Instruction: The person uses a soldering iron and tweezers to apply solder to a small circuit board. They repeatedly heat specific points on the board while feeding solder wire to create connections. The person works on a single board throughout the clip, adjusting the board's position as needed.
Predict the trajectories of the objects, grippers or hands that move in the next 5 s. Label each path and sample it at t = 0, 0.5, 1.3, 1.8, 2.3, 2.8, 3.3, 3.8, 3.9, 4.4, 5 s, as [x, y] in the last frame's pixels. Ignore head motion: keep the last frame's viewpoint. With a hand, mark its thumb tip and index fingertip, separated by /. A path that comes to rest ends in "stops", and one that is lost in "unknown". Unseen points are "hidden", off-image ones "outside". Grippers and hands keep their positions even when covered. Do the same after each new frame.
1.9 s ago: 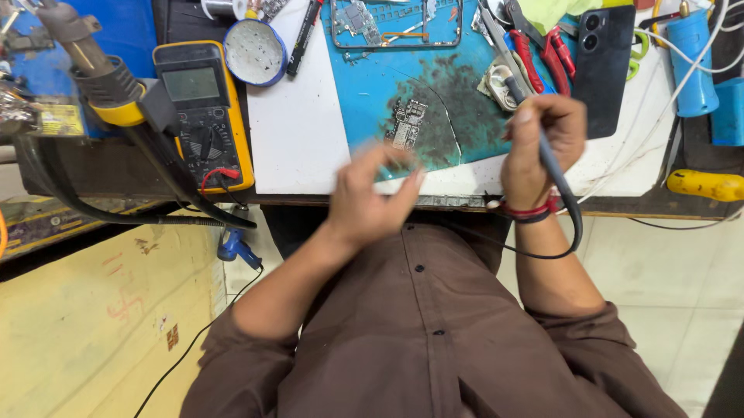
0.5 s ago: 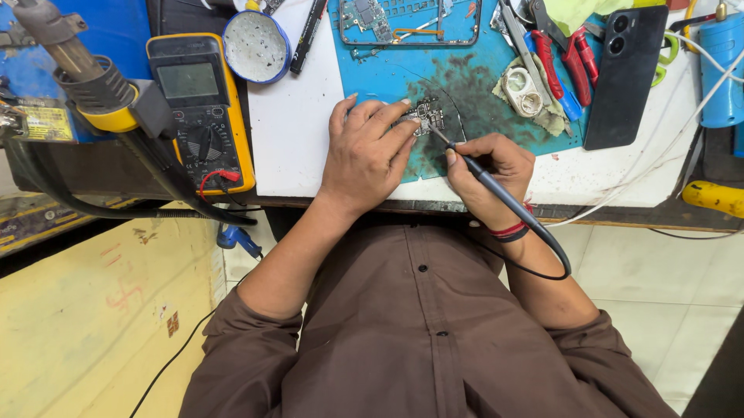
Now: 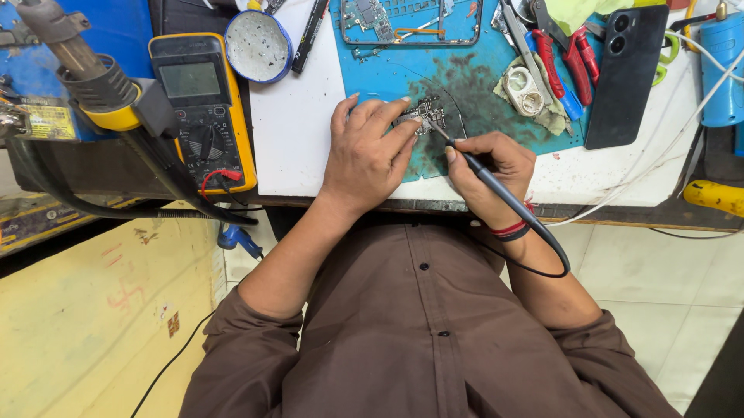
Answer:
soldering iron with dark grey handle: [485, 176] [486, 177] [485, 175] [481, 171] [484, 173] [485, 175] [486, 174] [485, 172] [486, 172] [518, 163] [486, 170]
right hand: [452, 149]/[459, 146] [452, 148]/[460, 145] [452, 147]/[458, 144] [451, 147]/[457, 143] [453, 146]/[458, 142] [453, 148]/[458, 143] [454, 147]/[459, 145] [456, 144]/[461, 140] [455, 144]/[461, 140] [494, 129]/[503, 127] [456, 137]/[464, 132]

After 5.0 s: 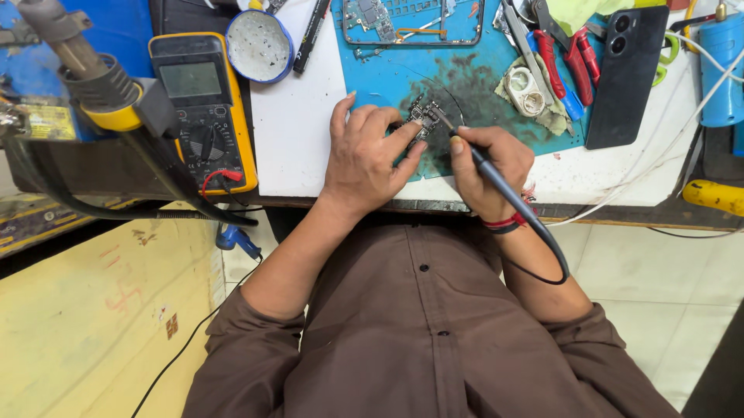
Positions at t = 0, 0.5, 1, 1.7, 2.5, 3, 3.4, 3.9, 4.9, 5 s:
left hand: [422, 147]/[418, 124] [422, 148]/[418, 125] [423, 147]/[418, 124] [423, 146]/[418, 124] [426, 158]/[416, 99] [422, 159]/[408, 82] stops
right hand: [457, 138]/[465, 132] [446, 142]/[456, 139] [444, 142]/[453, 140] [443, 144]/[452, 140] [449, 143]/[469, 130] [436, 145]/[453, 137] stops

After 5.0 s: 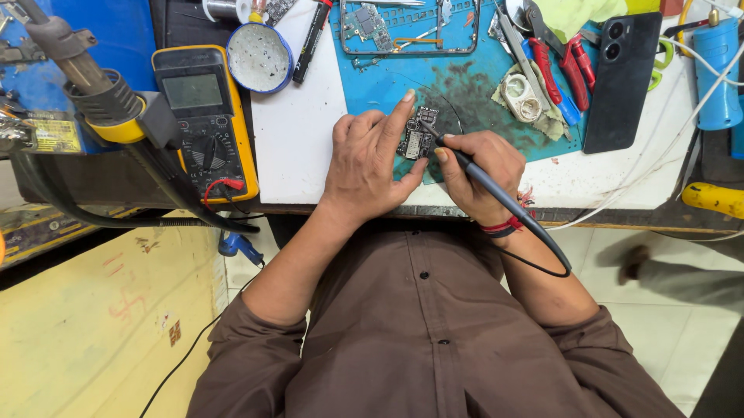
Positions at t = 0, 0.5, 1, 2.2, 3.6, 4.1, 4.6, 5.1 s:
soldering iron with dark grey handle: [477, 173] [476, 173] [477, 173] [476, 172] [483, 172] [499, 161] [521, 82] [644, 99]
metal tweezers: [521, 58] [521, 58] [521, 58] [521, 58] [521, 58] [521, 58] [513, 42] [574, 47]
left hand: [422, 164]/[407, 93] [423, 162]/[408, 93] [423, 163]/[407, 94] [423, 163]/[408, 94] [423, 161]/[406, 90] [422, 162]/[403, 91] [424, 159]/[405, 87] [431, 163]/[413, 115]
right hand: [438, 148]/[451, 142] [437, 147]/[450, 141] [438, 147]/[450, 141] [438, 147]/[449, 139] [450, 142]/[457, 141] [468, 131]/[477, 115] [514, 61]/[524, 46] [603, 30]/[668, 28]

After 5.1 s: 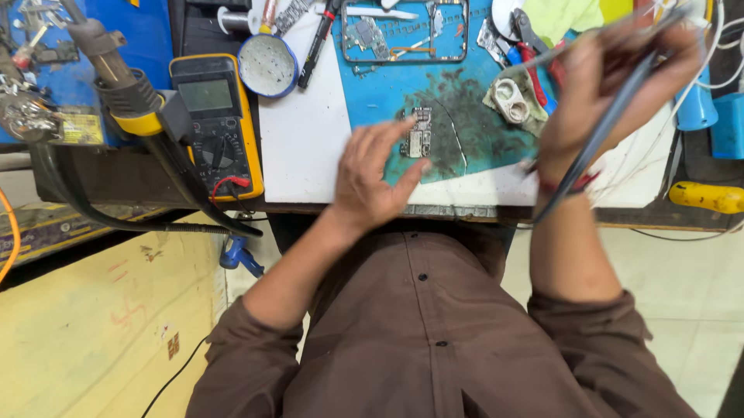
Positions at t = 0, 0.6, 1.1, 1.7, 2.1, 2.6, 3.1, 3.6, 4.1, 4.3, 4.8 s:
soldering iron with dark grey handle: [622, 99] [486, 171] [498, 155] [508, 146] [488, 163] [473, 177] stops
metal tweezers: [556, 53] [265, 104] [249, 72] [310, 116] [376, 115] [380, 122] [391, 135] [374, 134] stops
left hand: [427, 163]/[409, 117] [281, 102]/[278, 85] [257, 64]/[250, 52] [316, 114]/[318, 107] [383, 115]/[380, 106] [390, 121]/[387, 115] [405, 135]/[395, 125] [391, 133]/[383, 126] stops
right hand: [581, 38]/[638, 34] [446, 171]/[476, 135] [471, 147]/[488, 121] [493, 125]/[520, 88] [465, 143]/[469, 128] [442, 153]/[448, 148] stops

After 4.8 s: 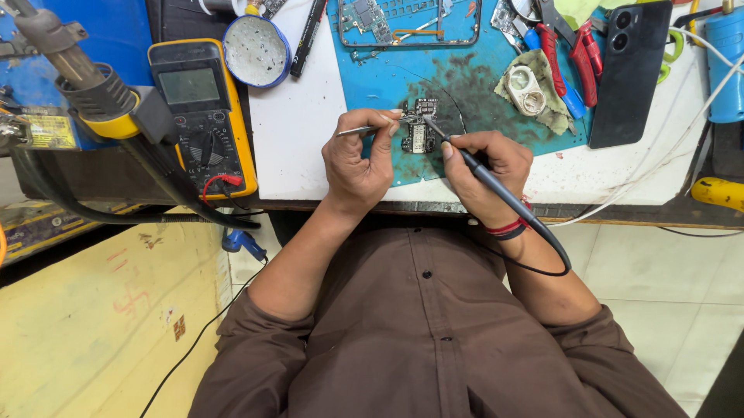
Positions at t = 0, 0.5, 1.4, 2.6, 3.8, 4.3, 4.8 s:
soldering iron with dark grey handle: [480, 172] [481, 171] [480, 170] [483, 171] [482, 171] [452, 146] [490, 148]
metal tweezers: [373, 127] [373, 126] [376, 127] [377, 127] [378, 127] [343, 124] [371, 123]
left hand: [394, 122]/[384, 119] [394, 122]/[386, 119] [395, 122]/[385, 119] [395, 123]/[387, 119] [396, 123]/[386, 120] [362, 125]/[343, 115] [390, 124]/[379, 115]
right hand: [449, 144]/[457, 141] [450, 144]/[456, 141] [448, 144]/[455, 139] [450, 144]/[456, 141] [452, 144]/[457, 139] [422, 149]/[433, 98] [471, 124]/[487, 107]

